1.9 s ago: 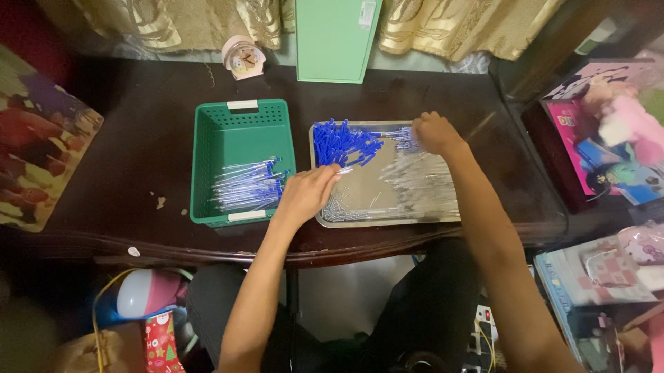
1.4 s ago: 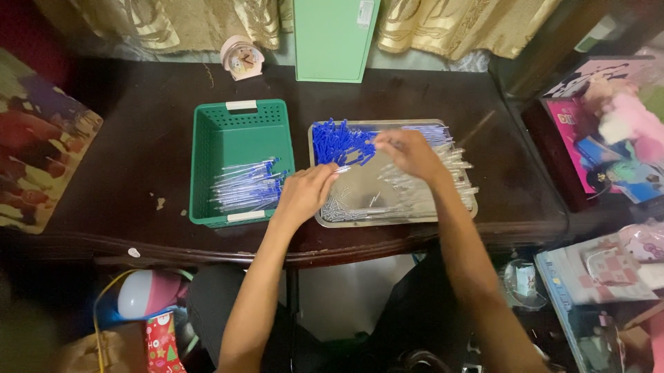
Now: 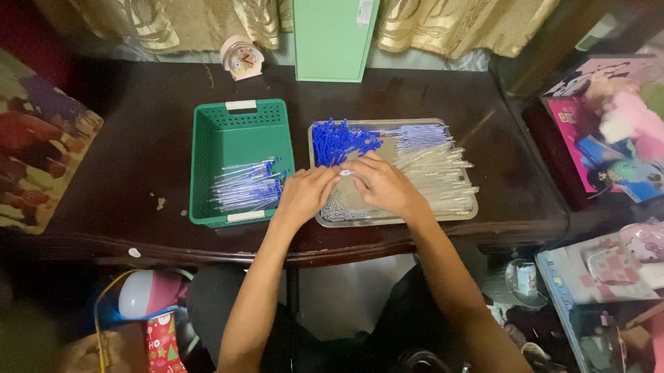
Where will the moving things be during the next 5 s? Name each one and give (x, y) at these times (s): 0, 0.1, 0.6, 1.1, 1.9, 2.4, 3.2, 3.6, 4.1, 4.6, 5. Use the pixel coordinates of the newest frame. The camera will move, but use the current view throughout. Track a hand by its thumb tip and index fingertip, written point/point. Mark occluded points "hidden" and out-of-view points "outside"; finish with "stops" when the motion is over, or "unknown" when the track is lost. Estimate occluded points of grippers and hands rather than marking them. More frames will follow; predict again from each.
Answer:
blue plastic pen clicker: hidden hidden hidden hidden hidden hidden (355, 153) (362, 154) (361, 162) (351, 170) (353, 169)
left hand: (338, 179)/(342, 174) (338, 179)/(342, 175) (336, 180)/(329, 187) (334, 176)/(335, 169) stops
right hand: (355, 179)/(341, 170) (352, 179)/(337, 169) (340, 183)/(322, 167) (352, 166)/(347, 154) (356, 179)/(352, 164) (357, 164)/(350, 153) (356, 163)/(359, 157) (355, 157)/(358, 152) (369, 170)/(354, 149) (356, 173)/(346, 163) (356, 171)/(348, 161)

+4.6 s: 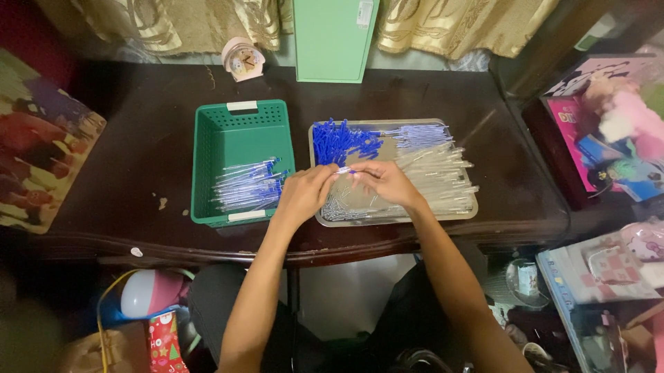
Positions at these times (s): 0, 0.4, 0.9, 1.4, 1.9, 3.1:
left hand: (336, 176)/(340, 173) (336, 177)/(340, 173) (336, 180)/(342, 175) (336, 180)/(343, 179) (337, 185)/(349, 180) (253, 183)/(255, 184)
right hand: (357, 174)/(348, 164) (358, 172)/(350, 162) (357, 175)/(350, 170) (357, 179)/(342, 166) (356, 182)/(339, 160) (370, 182)/(364, 162)

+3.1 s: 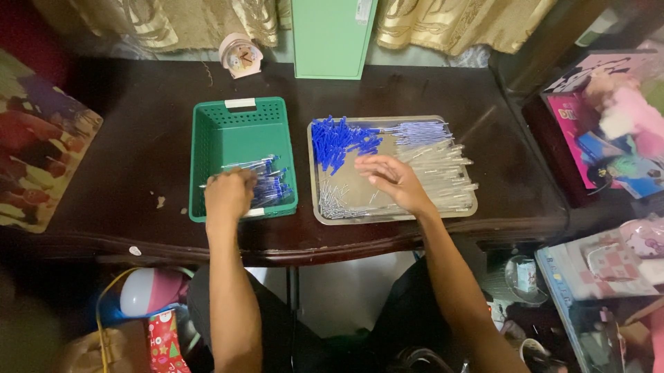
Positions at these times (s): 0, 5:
left hand: (251, 181)/(254, 182) (357, 255)/(366, 255)

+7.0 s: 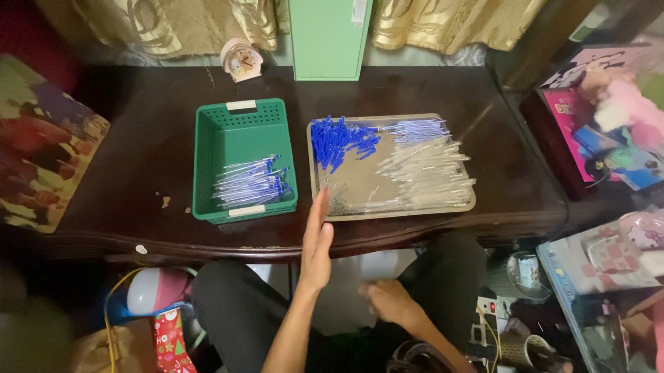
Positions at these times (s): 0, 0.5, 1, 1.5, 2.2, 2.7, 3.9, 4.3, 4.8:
clear plastic pen barrel: hidden hidden hidden hidden hidden hidden (371, 143) (314, 172) (319, 171)
left hand: (329, 225)/(324, 192) (350, 228)/(354, 209) (345, 227)/(352, 215) (349, 226)/(353, 219) (366, 191)/(368, 188) (396, 169)/(394, 166) (363, 158)/(362, 156) (313, 185)/(316, 163) (319, 188)/(321, 153)
right hand: (374, 308)/(365, 297) (372, 319)/(379, 319) (378, 308)/(383, 308) (367, 291)/(369, 291) (469, 148)/(465, 143) (464, 158)/(464, 155) (410, 178)/(412, 175) (375, 198)/(370, 193) (369, 204)/(368, 201)

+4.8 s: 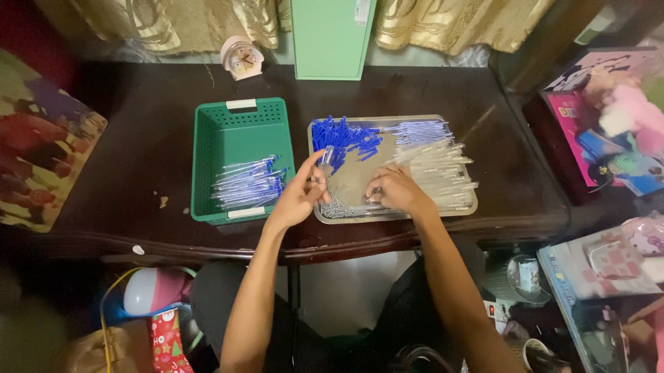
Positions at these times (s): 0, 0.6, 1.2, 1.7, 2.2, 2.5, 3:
clear plastic pen barrel: (322, 169) (337, 176) (339, 188) (340, 188) (339, 190) (341, 191) (344, 186)
left hand: (321, 186)/(323, 151) (335, 185)/(342, 171) (339, 197)/(349, 185) stops
right hand: (371, 203)/(370, 200) (365, 181)/(361, 174) (363, 177)/(359, 170) (362, 182)/(355, 177) (364, 185)/(357, 178) (363, 187)/(349, 177) (395, 139)/(386, 130)

